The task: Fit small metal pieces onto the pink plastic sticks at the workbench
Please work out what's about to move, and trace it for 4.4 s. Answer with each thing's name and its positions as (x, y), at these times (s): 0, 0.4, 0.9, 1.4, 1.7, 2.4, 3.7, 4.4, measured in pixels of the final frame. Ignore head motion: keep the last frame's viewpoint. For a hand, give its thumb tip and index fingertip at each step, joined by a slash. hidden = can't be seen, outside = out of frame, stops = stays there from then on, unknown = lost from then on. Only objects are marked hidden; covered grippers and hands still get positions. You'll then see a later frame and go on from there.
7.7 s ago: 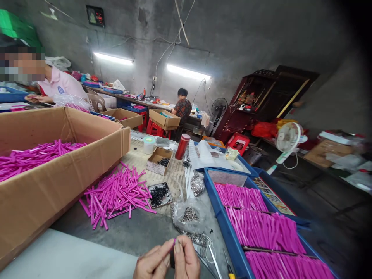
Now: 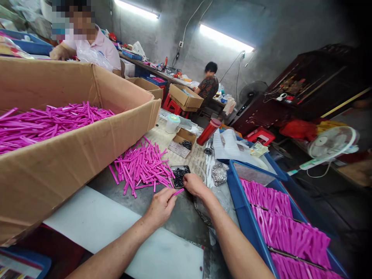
right hand: (186, 182)/(183, 183) (186, 182)/(184, 184) (187, 181)/(185, 184) (187, 182)/(184, 184) (186, 181)/(184, 185) (179, 195)/(182, 198) (179, 195)/(178, 199) (181, 189)/(181, 193)

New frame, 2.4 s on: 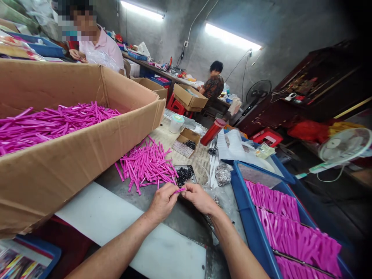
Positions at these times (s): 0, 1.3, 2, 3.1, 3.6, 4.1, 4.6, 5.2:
left hand: (177, 192)/(182, 196) (181, 191)/(176, 195) (180, 191)/(180, 199) (181, 194)/(181, 200) stops
right hand: (182, 193)/(185, 196) (182, 194)/(182, 198) (184, 187)/(185, 192) (185, 185)/(185, 189) (191, 187)/(188, 189) (224, 197)/(219, 196) (216, 203)/(213, 205) (214, 205)/(212, 211)

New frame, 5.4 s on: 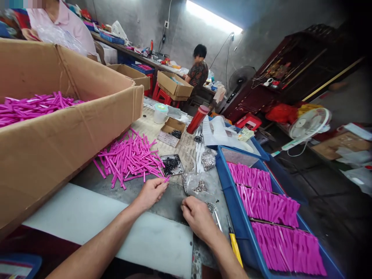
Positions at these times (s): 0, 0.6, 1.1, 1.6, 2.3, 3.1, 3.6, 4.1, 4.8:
pink plastic stick: (166, 180) (166, 181) (166, 182) (166, 183) (178, 194) (190, 205) stops
left hand: (169, 184)/(165, 190) (169, 185)/(168, 189) (168, 185)/(168, 188) (167, 188)/(170, 189) (180, 201)/(183, 190) (188, 212)/(195, 202) (187, 213)/(192, 201) stops
right hand: (186, 206)/(183, 211) (187, 208)/(182, 209) (184, 207)/(180, 209) (185, 205)/(181, 207) (191, 201)/(190, 202) (196, 203)/(194, 206) (196, 204)/(190, 208) stops

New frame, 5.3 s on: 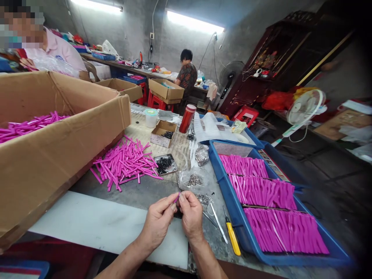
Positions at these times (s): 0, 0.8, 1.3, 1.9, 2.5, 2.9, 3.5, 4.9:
right hand: (182, 194)/(180, 203) (185, 190)/(182, 194) (184, 194)/(181, 199) (183, 194)/(180, 203) stops

